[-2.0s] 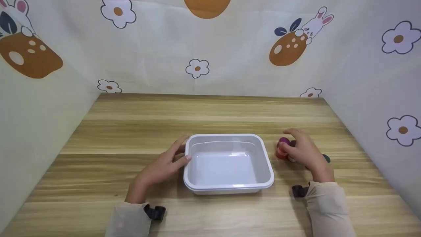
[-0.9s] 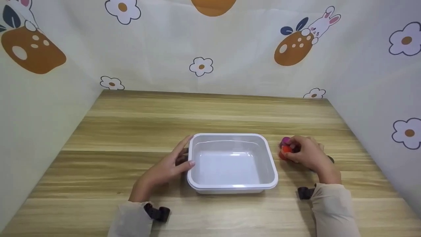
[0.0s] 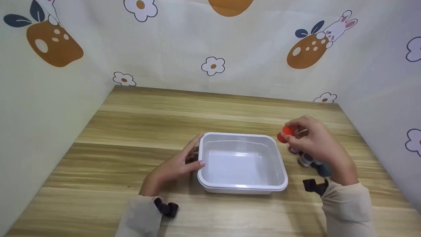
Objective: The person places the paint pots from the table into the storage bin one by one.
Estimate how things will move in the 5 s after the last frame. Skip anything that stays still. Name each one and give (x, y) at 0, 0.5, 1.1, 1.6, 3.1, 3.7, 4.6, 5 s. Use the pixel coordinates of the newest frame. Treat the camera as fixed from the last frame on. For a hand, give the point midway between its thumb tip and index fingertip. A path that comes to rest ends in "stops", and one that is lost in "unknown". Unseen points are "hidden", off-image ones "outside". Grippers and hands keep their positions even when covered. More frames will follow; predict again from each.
red paint pot: (285, 134) (234, 132) (215, 152) (214, 154) stops
magenta paint pot: (293, 149) (293, 149) (293, 149) (293, 149) (293, 149) (295, 147) (276, 128) (243, 131)
right hand: (283, 135) (231, 134) (209, 156) (208, 159) (295, 141) (292, 147) (275, 129) (242, 133)

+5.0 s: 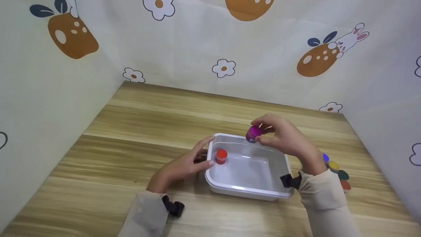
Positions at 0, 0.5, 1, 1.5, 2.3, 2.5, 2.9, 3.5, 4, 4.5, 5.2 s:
magenta paint pot: (253, 134) (240, 149) (238, 156) (234, 158) stops
black paint pot: (311, 166) (311, 166) (311, 166) (311, 166) (311, 166) (311, 166) (311, 166) (310, 165) (310, 165) (311, 160) (285, 147)
right hand: (252, 136) (238, 152) (235, 160) (231, 161) (272, 133) (294, 135) (312, 156) (307, 167) (305, 166) (306, 161) (281, 148)

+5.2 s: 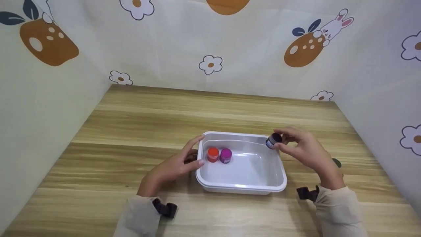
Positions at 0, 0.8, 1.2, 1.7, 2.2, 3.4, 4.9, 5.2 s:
black paint pot: (274, 140) (244, 153) (241, 156) stops
brown paint pot: (301, 147) (301, 147) (301, 147) (301, 147) (301, 147) (302, 147) (280, 140) (263, 145)
right hand: (271, 141) (241, 156) (237, 158) (235, 158) (282, 136) (301, 147) (280, 142) (262, 147)

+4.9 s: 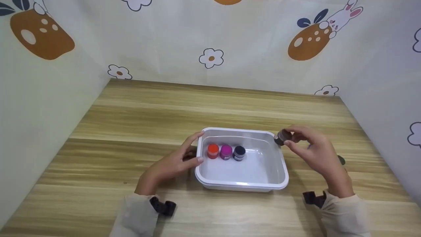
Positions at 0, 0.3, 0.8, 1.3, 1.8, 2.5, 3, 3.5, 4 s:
brown paint pot: (283, 137) (265, 142) (254, 149) (251, 153) stops
blue paint pot: (317, 145) (317, 145) (317, 145) (317, 145) (317, 145) (317, 145) (316, 146) (314, 146) (308, 140)
right hand: (282, 139) (264, 144) (252, 153) (250, 157) (270, 136) (313, 144) (312, 146) (312, 145) (307, 138)

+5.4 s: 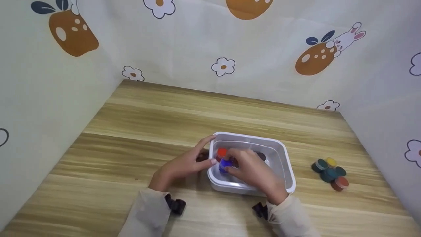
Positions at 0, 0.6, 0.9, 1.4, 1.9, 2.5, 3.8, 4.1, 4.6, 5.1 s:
dark green paint pot: (320, 165) (320, 165) (320, 165) (320, 165) (320, 165) (319, 165) (261, 151) (242, 163) (236, 166) (236, 165)
right hand: (223, 167) (220, 167) (222, 166) (305, 147) (317, 164) (317, 164) (258, 152) (238, 164) (233, 168) (254, 149)

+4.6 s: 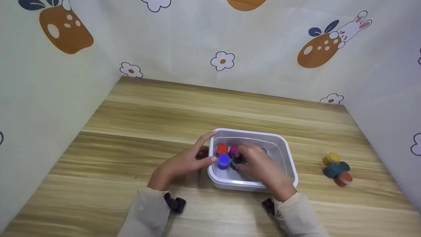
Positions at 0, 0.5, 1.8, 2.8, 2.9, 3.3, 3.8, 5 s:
yellow paint pot: (332, 159) (332, 159) (331, 159) (323, 141) (316, 140) (277, 146) (254, 162) (252, 163)
right hand: (234, 165) (254, 146) (327, 157) (323, 140) (315, 140) (277, 147) (248, 164) (267, 151)

